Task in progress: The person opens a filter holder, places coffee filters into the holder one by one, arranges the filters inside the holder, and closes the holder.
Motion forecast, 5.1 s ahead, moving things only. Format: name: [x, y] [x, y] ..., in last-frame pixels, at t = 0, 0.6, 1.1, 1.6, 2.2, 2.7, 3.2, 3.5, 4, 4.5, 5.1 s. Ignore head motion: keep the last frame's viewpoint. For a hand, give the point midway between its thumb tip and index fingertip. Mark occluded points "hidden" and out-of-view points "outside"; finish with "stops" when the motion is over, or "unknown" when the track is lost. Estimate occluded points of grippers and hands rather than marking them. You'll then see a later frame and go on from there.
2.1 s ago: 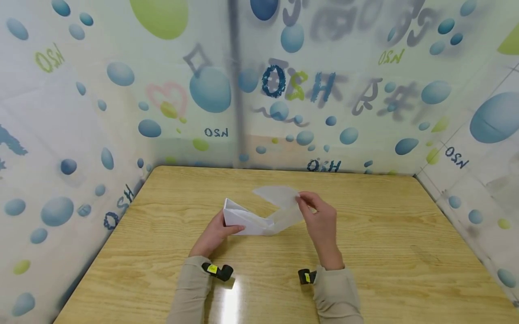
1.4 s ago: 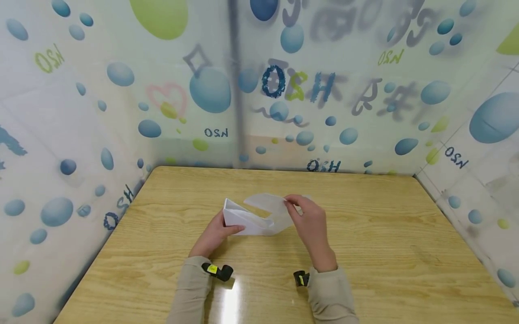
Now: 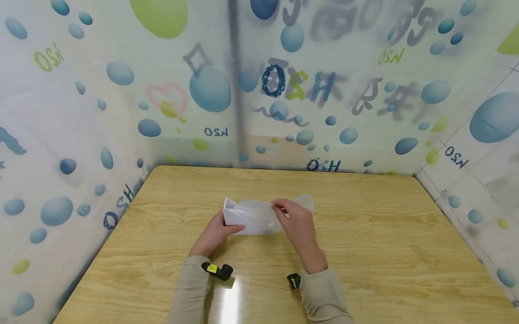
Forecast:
white paper coffee filter: [256, 210] [253, 213] [250, 214] [247, 215] stops
right hand: [268, 206] [261, 209] [258, 211] [255, 213] [253, 215] [252, 216] [252, 218] [253, 216] [267, 204] [290, 194] [309, 192]

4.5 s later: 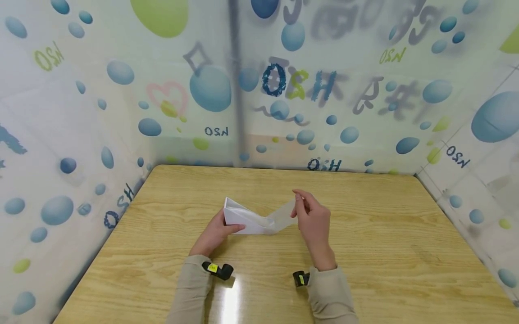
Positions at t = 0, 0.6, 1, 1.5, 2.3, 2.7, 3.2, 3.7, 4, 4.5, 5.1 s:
translucent hinged filter holder lid: [286, 214] [286, 214] [292, 211] [292, 211] [291, 210] [286, 209] [280, 208] [273, 208] [271, 208] [266, 208] [257, 209]
right hand: [290, 193] [310, 191] [306, 193] [304, 194] [302, 193] [298, 194] [291, 195] [282, 196] [278, 196] [270, 197] [259, 203]

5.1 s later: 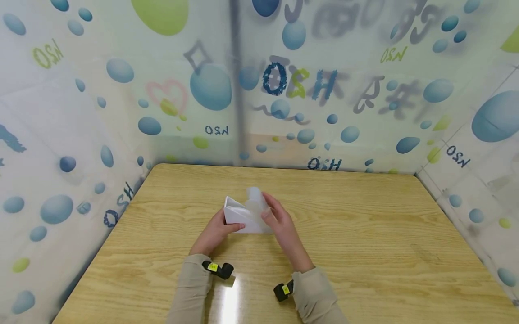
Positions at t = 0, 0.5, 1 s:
translucent hinged filter holder lid: [259, 208] [253, 208] [245, 211]
right hand: [259, 202] [254, 207] [246, 212]

